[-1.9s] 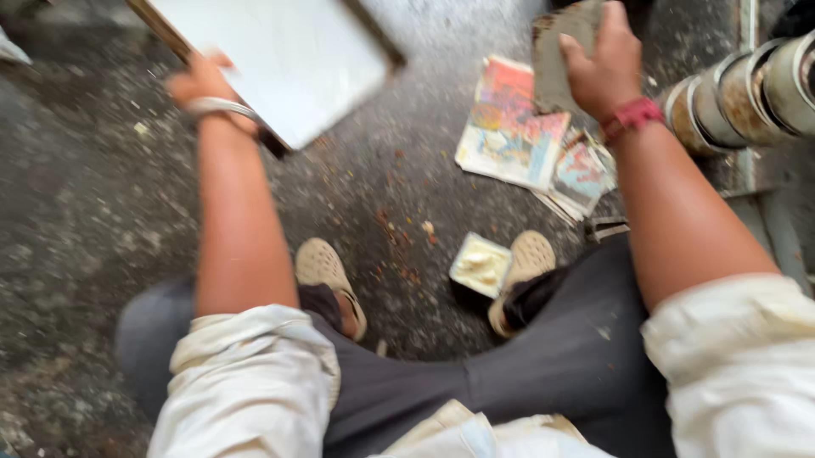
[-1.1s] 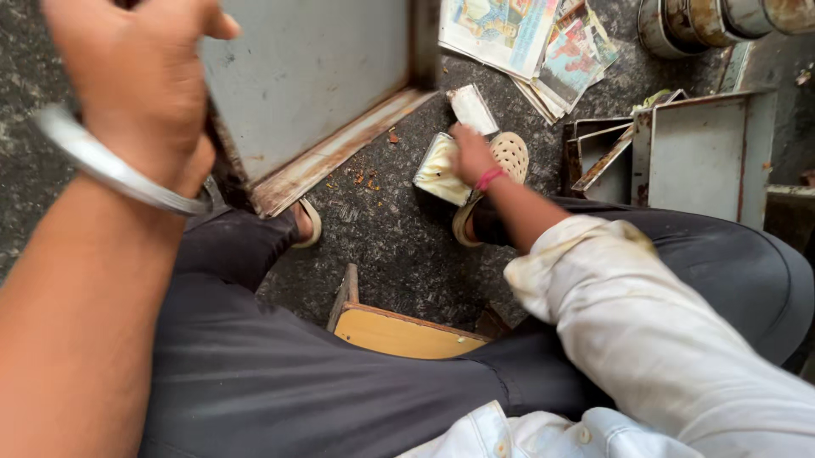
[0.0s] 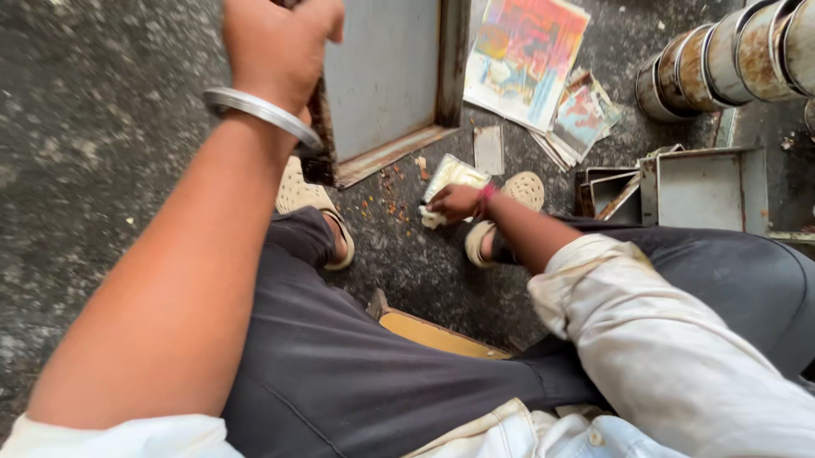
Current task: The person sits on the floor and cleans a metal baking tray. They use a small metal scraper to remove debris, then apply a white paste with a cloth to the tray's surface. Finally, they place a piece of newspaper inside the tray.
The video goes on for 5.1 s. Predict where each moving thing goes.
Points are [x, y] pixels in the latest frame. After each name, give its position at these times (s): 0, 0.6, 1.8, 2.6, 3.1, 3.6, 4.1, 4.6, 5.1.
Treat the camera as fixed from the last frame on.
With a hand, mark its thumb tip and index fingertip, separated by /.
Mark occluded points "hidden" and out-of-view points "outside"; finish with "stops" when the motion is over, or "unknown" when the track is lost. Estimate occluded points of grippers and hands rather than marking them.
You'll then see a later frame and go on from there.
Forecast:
rusty rectangular metal baking tray: [382, 76] [375, 120] [321, 174] [485, 65] [545, 34] [510, 24] [552, 38] [556, 61] [558, 44]
small greasy whitish cloth: [432, 214] [581, 43] [566, 21] outside [535, 59] [468, 54] [499, 21] [532, 15] [532, 12]
left hand: [334, 21]/[313, 14] [343, 112]/[315, 64] [280, 162]/[224, 126] [408, 109]/[388, 54] [496, 89]/[481, 17] [489, 87]/[463, 9] [520, 94]/[506, 0] [517, 108]/[501, 10] [505, 104]/outside
right hand: [442, 215]/[431, 203] [613, 17]/[575, 29] outside/[554, 4] outside [566, 60]/[547, 29] [515, 87]/[487, 40] [530, 69]/[516, 24] [546, 36]/[532, 12] [545, 22]/outside

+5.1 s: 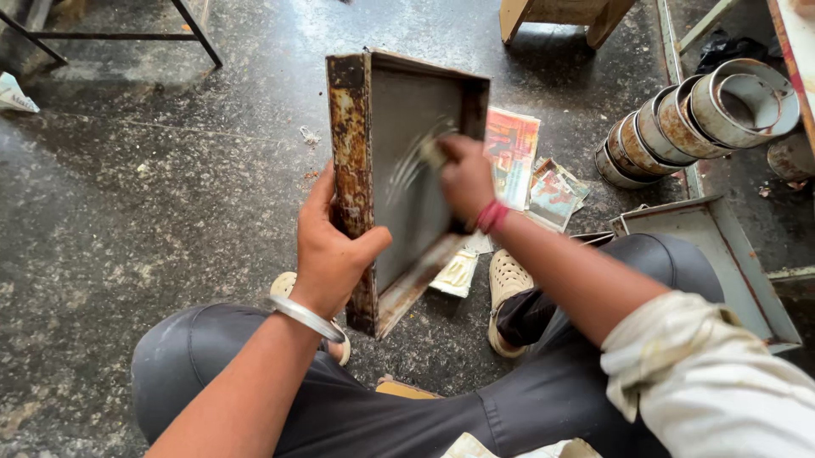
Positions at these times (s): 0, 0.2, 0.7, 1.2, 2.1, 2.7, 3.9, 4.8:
rusty rectangular metal baking tray: [407, 184] [387, 163] [396, 175] [381, 169] [370, 172] [368, 171] [370, 172] [329, 161]
small greasy whitish cloth: [433, 153] [380, 234] [448, 175] [452, 183] [448, 189] [449, 186] [444, 170] [434, 196]
left hand: [379, 224]/[362, 161] [368, 206]/[347, 146] [352, 202]/[339, 152] [348, 197]/[328, 145] [341, 194]/[315, 138] [342, 192]/[317, 138] [334, 187]/[312, 138] [281, 173]/[247, 120]
right hand: [442, 158]/[435, 143] [408, 225]/[378, 208] [439, 158]/[440, 167] [438, 186]/[442, 182] [427, 171]/[438, 190] [431, 160]/[441, 181] [417, 171]/[440, 175] [418, 215]/[426, 200]

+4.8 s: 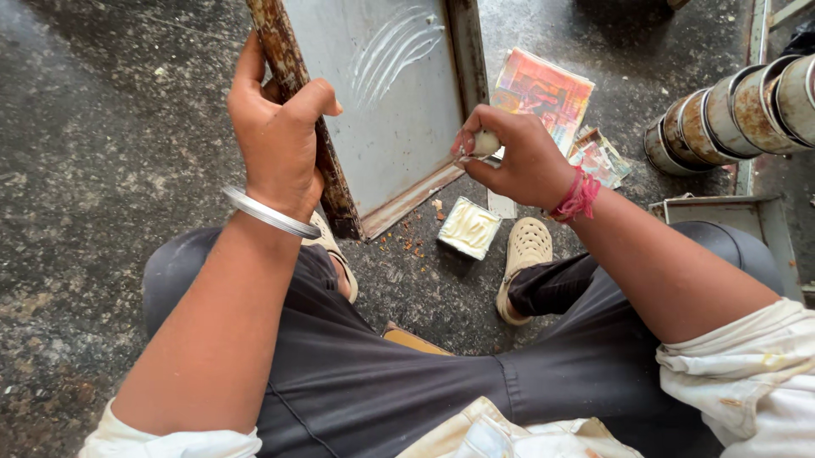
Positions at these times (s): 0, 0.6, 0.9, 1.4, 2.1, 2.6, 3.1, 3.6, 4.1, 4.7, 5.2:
rusty rectangular metal baking tray: [379, 83] [383, 81] [396, 82] [407, 100] [442, 81] [433, 108] [433, 58] [383, 42] [356, 43] [390, 55] [388, 68]
small greasy whitish cloth: [484, 144] [495, 148] [433, 159] hidden hidden hidden hidden hidden hidden [387, 185] [391, 152]
left hand: [326, 88]/[295, 19] [325, 91]/[284, 14] [335, 83]/[301, 12] [307, 90]/[287, 30] [378, 89]/outside [355, 85]/[324, 16] [449, 102]/[373, 6] [316, 45]/[310, 52] [269, 39]/[240, 8] [269, 17]/[256, 19] [280, 14]/[275, 35]
right hand: [463, 162]/[474, 147] [460, 154]/[482, 158] [424, 179]/[413, 156] [456, 220]/[434, 192] [429, 231]/[415, 209] [404, 249]/[383, 221] [461, 134]/[449, 107] [411, 154]/[412, 153] [393, 188]/[384, 156] [374, 198]/[368, 165] [389, 189]/[371, 145]

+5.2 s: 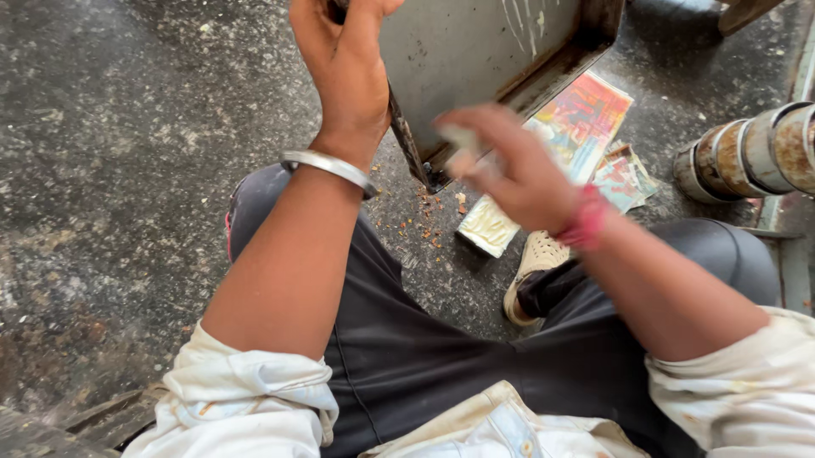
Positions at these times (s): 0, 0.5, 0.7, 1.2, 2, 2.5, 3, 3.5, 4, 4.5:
rusty rectangular metal baking tray: [478, 57] [489, 76] [489, 85] [522, 79] outside [489, 31] [492, 79] [480, 1] outside outside
small greasy whitish cloth: [458, 144] hidden hidden hidden hidden [498, 164] hidden hidden hidden hidden
left hand: outside/[373, 5] outside/[395, 7] outside [441, 10]/outside outside/[361, 2] outside/[393, 3] outside/[388, 7] [305, 61]/outside [373, 27]/[341, 2] [398, 1]/outside
right hand: [449, 181]/[438, 133] [436, 235]/[408, 209] [469, 228]/[432, 201] [527, 179]/[505, 159] [471, 152]/[468, 151] [476, 157]/[475, 112] [498, 187]/[465, 169] [540, 127]/[523, 97] [466, 144]/[459, 147] [469, 131]/[481, 72]

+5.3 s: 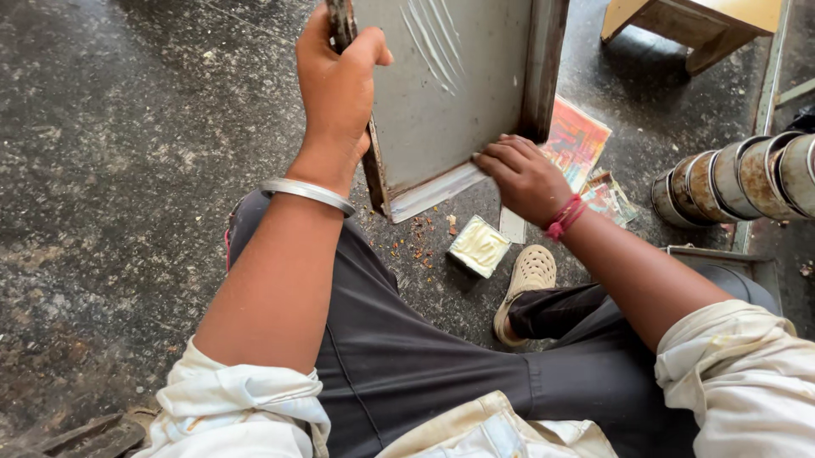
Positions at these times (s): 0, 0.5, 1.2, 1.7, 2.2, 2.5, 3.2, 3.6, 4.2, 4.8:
rusty rectangular metal baking tray: [452, 76] outside [432, 138] [405, 17] [440, 45] [453, 49] [497, 61] [541, 49] [433, 39] [464, 34]
small greasy whitish cloth: hidden hidden [418, 211] [385, 112] [441, 126] [475, 134] hidden hidden hidden [514, 131]
left hand: [383, 44]/[365, 48] [401, 26]/outside [409, 103]/[336, 67] [360, 49]/[351, 49] [378, 56]/[376, 68] [390, 47]/[385, 57] [408, 60]/[409, 69] [471, 61]/[452, 3] [411, 56]/[408, 62] [402, 41]/[382, 38]
right hand: [492, 174]/[470, 159] [492, 104]/[476, 88] [413, 225]/[404, 212] [402, 155]/[390, 122] [401, 174]/[399, 152] [447, 133]/[457, 132] [447, 182]/[421, 155] [552, 157]/[539, 138] [471, 177]/[470, 171] [501, 146]/[483, 126]

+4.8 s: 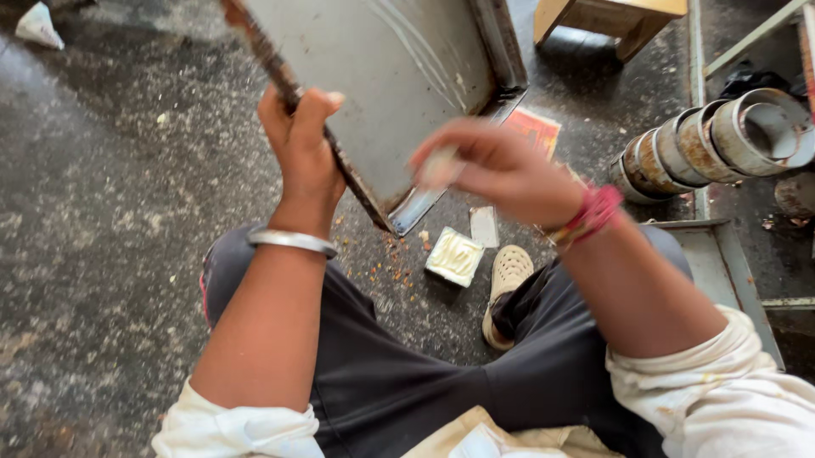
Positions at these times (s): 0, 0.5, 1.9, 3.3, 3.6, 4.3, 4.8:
rusty rectangular metal baking tray: [388, 83] [392, 121] [404, 170] [444, 136] [444, 124] [440, 133] [410, 150]
small greasy whitish cloth: [439, 169] hidden hidden [522, 62] [504, 27] hidden hidden
left hand: [332, 98]/[313, 97] [341, 116]/[332, 111] [360, 153]/[366, 81] [414, 180]/[406, 123] [433, 166]/[422, 109] [373, 126]/[369, 94] [356, 121]/[354, 102]
right hand: [430, 185]/[411, 168] [431, 242]/[402, 230] [496, 122]/[496, 97] [573, 27]/[520, 43] outside/[501, 5] [477, 169]/[444, 134] [450, 155]/[428, 129]

